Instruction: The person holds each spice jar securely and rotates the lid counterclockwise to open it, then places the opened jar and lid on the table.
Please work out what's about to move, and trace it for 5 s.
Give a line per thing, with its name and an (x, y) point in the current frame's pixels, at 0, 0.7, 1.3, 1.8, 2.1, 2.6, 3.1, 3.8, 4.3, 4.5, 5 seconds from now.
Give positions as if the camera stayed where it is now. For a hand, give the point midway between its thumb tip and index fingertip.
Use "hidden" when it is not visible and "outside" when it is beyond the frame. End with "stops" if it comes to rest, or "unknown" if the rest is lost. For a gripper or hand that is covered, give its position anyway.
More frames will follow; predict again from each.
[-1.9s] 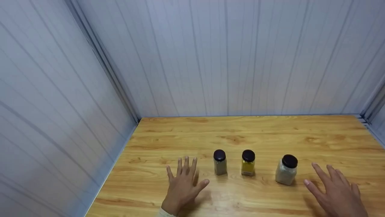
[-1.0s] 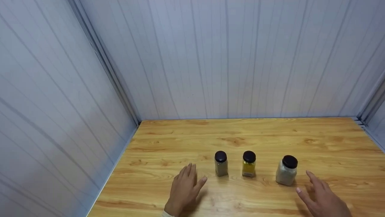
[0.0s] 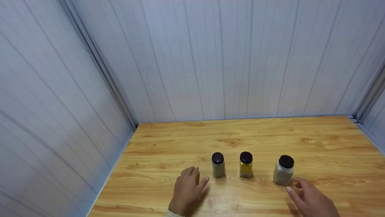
left hand: (201, 172) (203, 171) (205, 168) (206, 167) (211, 168) (213, 165) (217, 164) stops
right hand: (286, 182) (270, 188) (264, 185) (257, 183) (253, 183) (249, 182) (245, 180) (237, 175) (233, 171) (231, 169) (224, 165)

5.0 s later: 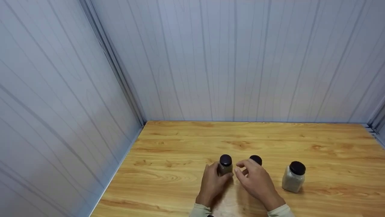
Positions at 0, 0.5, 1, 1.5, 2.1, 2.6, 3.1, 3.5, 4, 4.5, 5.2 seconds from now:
right hand: (232, 167) (229, 162) (224, 160) stops

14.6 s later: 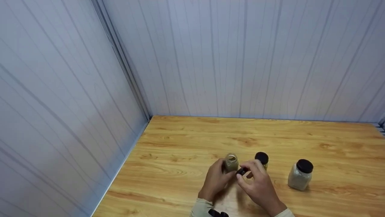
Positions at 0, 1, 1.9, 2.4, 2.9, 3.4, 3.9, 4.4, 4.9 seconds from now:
black lid of the grey-green spice jar: (242, 171) (237, 182) (230, 190) (230, 192) stops
left hand: (231, 166) (231, 165) (229, 164) (228, 163) (227, 163) (226, 164) (224, 170) (227, 170) (232, 172)
right hand: (236, 170) (231, 181) (224, 188) (223, 189) (223, 190) (224, 188) (227, 188) (236, 187) (243, 189)

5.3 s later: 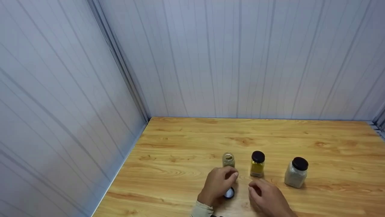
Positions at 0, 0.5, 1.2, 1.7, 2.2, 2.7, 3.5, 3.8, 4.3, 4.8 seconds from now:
left hand: (236, 172) (243, 171) (249, 168) (252, 165) (255, 162) (256, 161) stops
right hand: (246, 186) (256, 181) (259, 180) (260, 179) (262, 179) (264, 178) (265, 164) (263, 160) (257, 157) (256, 156)

